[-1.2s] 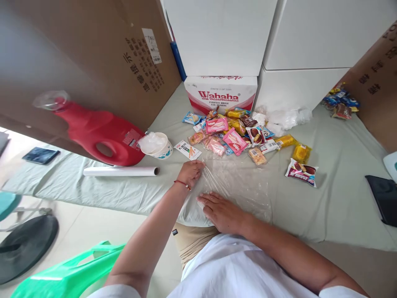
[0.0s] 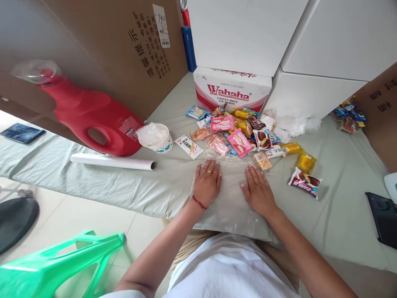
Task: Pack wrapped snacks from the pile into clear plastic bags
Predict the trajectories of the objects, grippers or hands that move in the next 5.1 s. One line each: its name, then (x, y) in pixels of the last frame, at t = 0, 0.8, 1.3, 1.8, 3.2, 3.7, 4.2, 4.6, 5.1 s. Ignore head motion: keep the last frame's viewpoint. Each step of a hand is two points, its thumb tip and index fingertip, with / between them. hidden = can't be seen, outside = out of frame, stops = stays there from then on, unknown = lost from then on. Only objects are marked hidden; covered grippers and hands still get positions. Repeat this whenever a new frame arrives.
pink snack packet: (240, 143) (240, 143) (240, 143) (242, 121) (220, 188) (224, 190) hidden hidden hidden
pink snack packet: (223, 124) (223, 124) (223, 124) (223, 124) (223, 124) (221, 120) (225, 190) stops
left hand: (221, 174)/(222, 165) (215, 182)/(214, 169) (215, 180)/(213, 166) (215, 180)/(213, 166) (211, 177)/(210, 165) (211, 178)/(211, 166) (207, 176)/(210, 166) (208, 177)/(210, 166) (210, 179)/(209, 165)
right hand: (243, 185)/(245, 168) (252, 225)/(243, 217) (249, 150)/(251, 140) (243, 129)/(244, 126) (223, 193)/(220, 182) (227, 122)/(224, 116) (226, 183)/(221, 180) (222, 144)/(223, 146) (182, 98)/(182, 100)

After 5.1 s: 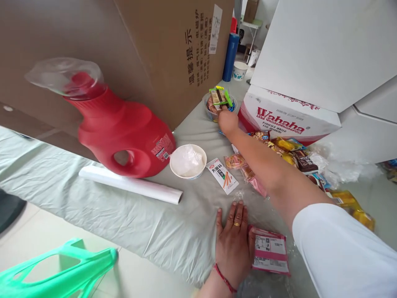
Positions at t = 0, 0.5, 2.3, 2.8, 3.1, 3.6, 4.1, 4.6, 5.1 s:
pink snack packet: (269, 251) (269, 251) (269, 251) (269, 251) (269, 251) (269, 251) (262, 245) (278, 261) (300, 273)
clear plastic snack bowl: (219, 105) (266, 143) outside hidden hidden hidden hidden hidden hidden
right hand: (222, 115)/(219, 115) (269, 161)/(269, 158) outside/(395, 172) unknown

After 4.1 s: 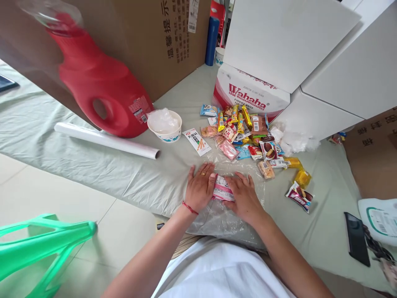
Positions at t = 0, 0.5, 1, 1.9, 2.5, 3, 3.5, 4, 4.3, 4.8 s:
clear plastic wrap sheet: (230, 203) (230, 203) (226, 202) (226, 203) (221, 186) (221, 183) (225, 182) (230, 182) (229, 185) (230, 186)
pink snack packet: (223, 189) (231, 192) (241, 191) (241, 191) (241, 191) (241, 191) (241, 190) (239, 187) (239, 190) (239, 191)
left hand: (213, 175)/(216, 165) (212, 174)/(215, 165) (208, 174)/(212, 168) (222, 197)/(230, 185) (193, 211)/(208, 187) (194, 176)/(192, 174) (229, 196)/(239, 190) (226, 186)/(233, 180) (223, 184)/(233, 185) (229, 183)/(232, 185)
right hand: (224, 199)/(223, 178) (233, 208)/(232, 185) (247, 226)/(240, 223) (246, 232)/(240, 231) (253, 191)/(247, 192) (250, 183)/(248, 189) (256, 192)/(252, 181) (261, 174)/(257, 175) (237, 170)/(238, 163) (237, 167)/(239, 165)

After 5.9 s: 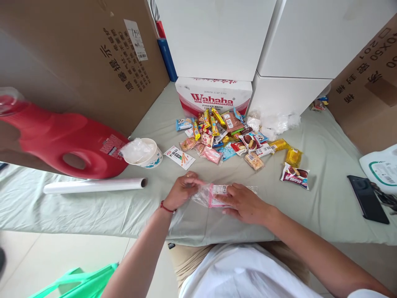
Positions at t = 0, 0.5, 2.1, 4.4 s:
clear plastic wrap sheet: (218, 195) (223, 196) (236, 183) (315, 110)
pink snack packet: (222, 196) (222, 196) (236, 182) (315, 110)
left hand: (201, 187)/(202, 183) (200, 182)/(198, 175) (239, 198)/(245, 200) unknown
right hand: (225, 208)/(215, 198) (229, 205)/(214, 199) (252, 184)/(240, 187) (300, 129)/(303, 130)

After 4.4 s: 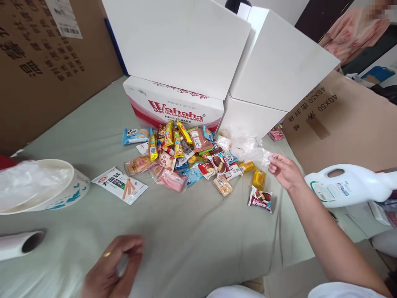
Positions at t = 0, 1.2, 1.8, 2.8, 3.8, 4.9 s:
clear plastic wrap sheet: (256, 154) (203, 202) (206, 208) (215, 208) (214, 211) (211, 225)
right hand: (268, 159)/(270, 159) (263, 142)/(259, 147) (223, 213)/(220, 211) (235, 201)/(236, 201) (234, 215)/(231, 212) (225, 248)/(226, 232)

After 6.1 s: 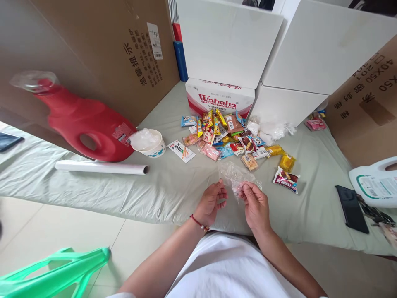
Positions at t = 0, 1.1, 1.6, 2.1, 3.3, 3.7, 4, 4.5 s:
clear plastic wrap sheet: (238, 178) (228, 205) (223, 198) (220, 188) (229, 195) (220, 197) stops
left hand: (225, 181)/(224, 188) (197, 196)/(194, 197) (192, 208)/(204, 210) (207, 210)/(207, 194) (206, 186)/(211, 177) (207, 181)/(207, 167) (206, 173)/(208, 163) (206, 173)/(207, 162)
right hand: (245, 186)/(239, 186) (246, 170)/(245, 174) (215, 163)/(214, 166) unknown

